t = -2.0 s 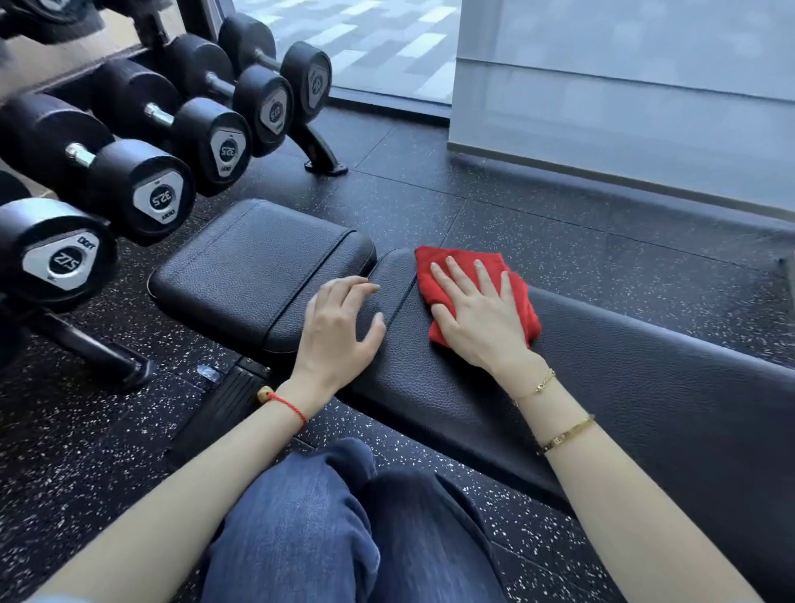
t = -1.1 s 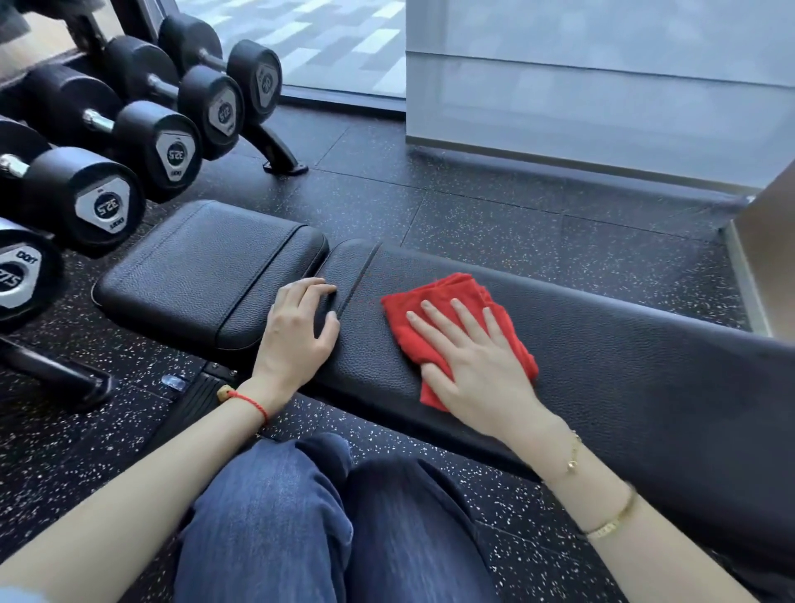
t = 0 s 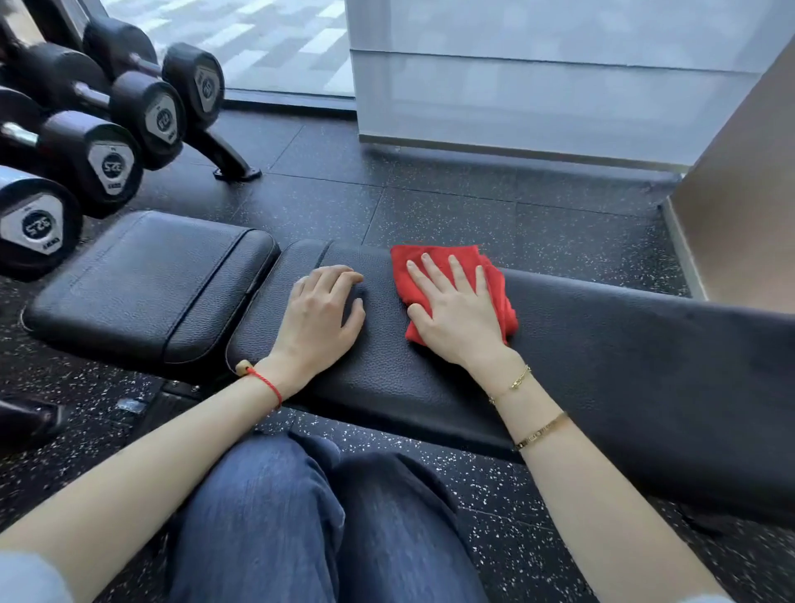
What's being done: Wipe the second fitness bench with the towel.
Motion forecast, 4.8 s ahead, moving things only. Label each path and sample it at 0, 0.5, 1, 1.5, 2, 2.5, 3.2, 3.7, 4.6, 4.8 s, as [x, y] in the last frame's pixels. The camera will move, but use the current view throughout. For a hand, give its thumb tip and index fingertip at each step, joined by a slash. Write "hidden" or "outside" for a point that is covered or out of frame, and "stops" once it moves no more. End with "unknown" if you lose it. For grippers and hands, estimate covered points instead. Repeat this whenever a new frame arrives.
red towel: [453, 295] [540, 311] [549, 344] [576, 341] [549, 347] [570, 333] [615, 332] [537, 302] [277, 277] [280, 268]
left hand: [357, 303]/[356, 285] [364, 309]/[363, 292] [375, 307]/[371, 289] [450, 329]/[451, 296] [447, 329]/[446, 301] [442, 330]/[441, 302] [443, 331]/[441, 303] [433, 321]/[436, 296] [163, 300]/[169, 283] [163, 301]/[170, 284]
right hand: [412, 301]/[411, 259] [497, 313]/[498, 270] [511, 358]/[504, 309] [533, 349]/[531, 302] [508, 362]/[503, 311] [525, 335]/[527, 290] [570, 329]/[572, 287] [496, 300]/[495, 263] [241, 300]/[217, 270] [248, 277]/[228, 251]

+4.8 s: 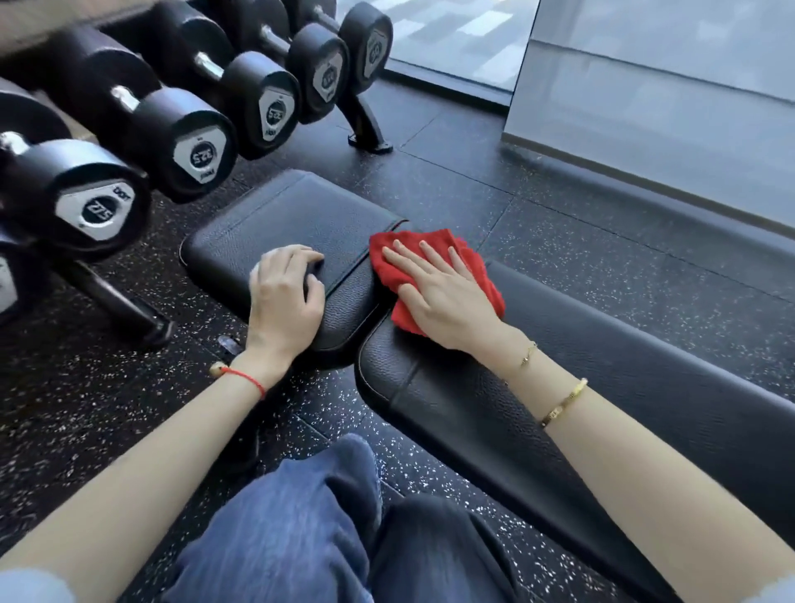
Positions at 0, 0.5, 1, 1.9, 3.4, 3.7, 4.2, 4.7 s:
red towel: [436, 281] [368, 255] [312, 206] [490, 298] [669, 399] [710, 472] [776, 507] outside
left hand: [311, 280]/[319, 263] [257, 265]/[260, 245] [249, 258]/[233, 232] [380, 285]/[390, 269] [495, 341]/[499, 324] [499, 343]/[498, 322] [631, 409]/[643, 380] [667, 472]/[663, 426]
right hand: [402, 282]/[387, 247] [337, 272]/[322, 229] [271, 214]/[271, 180] [449, 311]/[460, 259] [608, 391]/[619, 338] [659, 488]/[653, 412] [711, 512]/[711, 436] [777, 527]/[789, 461]

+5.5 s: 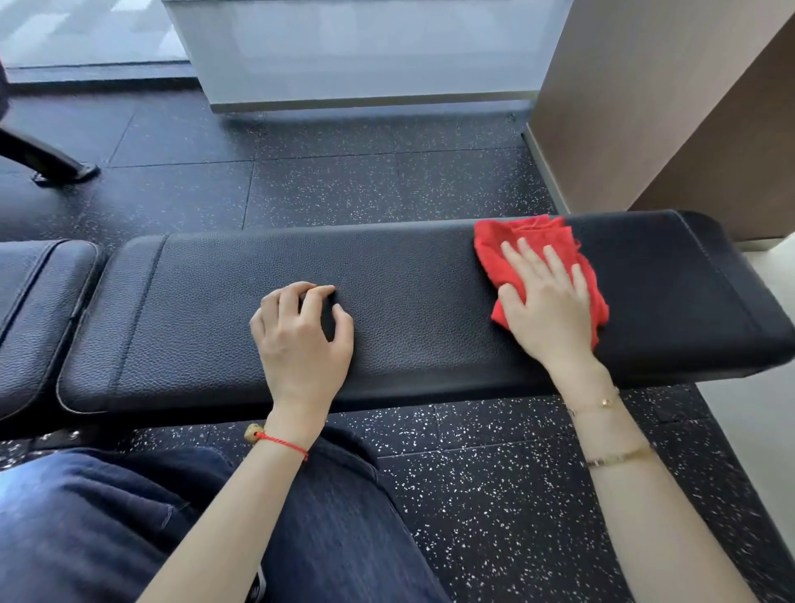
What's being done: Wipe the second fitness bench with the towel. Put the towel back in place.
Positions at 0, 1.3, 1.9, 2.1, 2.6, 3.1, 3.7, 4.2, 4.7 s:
red towel: [540, 277] [513, 292] [351, 275] [301, 287] [294, 293] [250, 294] outside hidden hidden
left hand: [332, 305]/[326, 291] [330, 316]/[322, 294] [288, 324]/[290, 294] [230, 335]/[232, 302] [147, 288]/[156, 262] [163, 289]/[170, 272] unknown
right hand: [507, 286]/[506, 244] [482, 310]/[474, 264] [315, 300]/[303, 257] [257, 322]/[251, 272] [295, 296]/[337, 252] [241, 284]/[241, 275] outside unknown

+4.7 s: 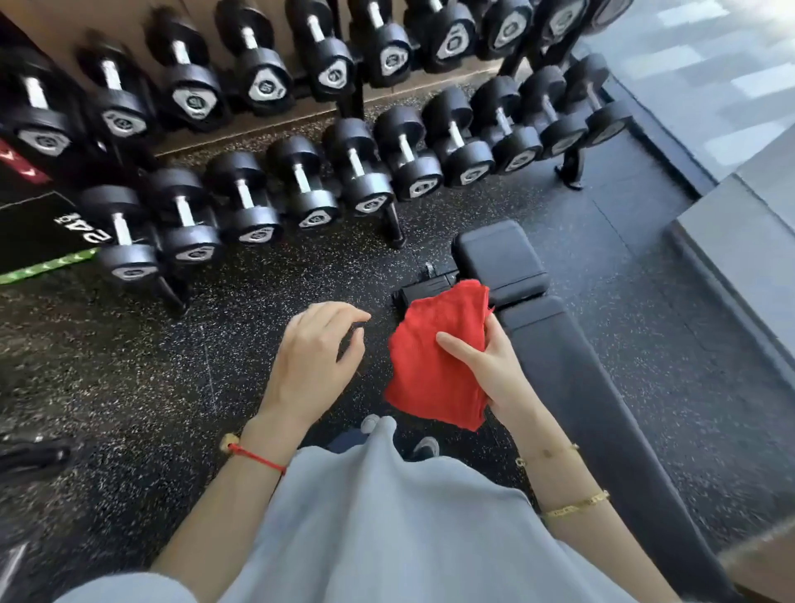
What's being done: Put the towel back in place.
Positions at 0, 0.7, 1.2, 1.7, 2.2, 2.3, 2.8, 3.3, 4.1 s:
red towel: [440, 356] [85, 347] outside outside outside outside outside outside outside
left hand: [356, 335]/[364, 321] outside outside outside outside outside outside outside outside
right hand: [435, 334]/[453, 309] [58, 330]/[78, 301] outside outside outside outside outside outside outside

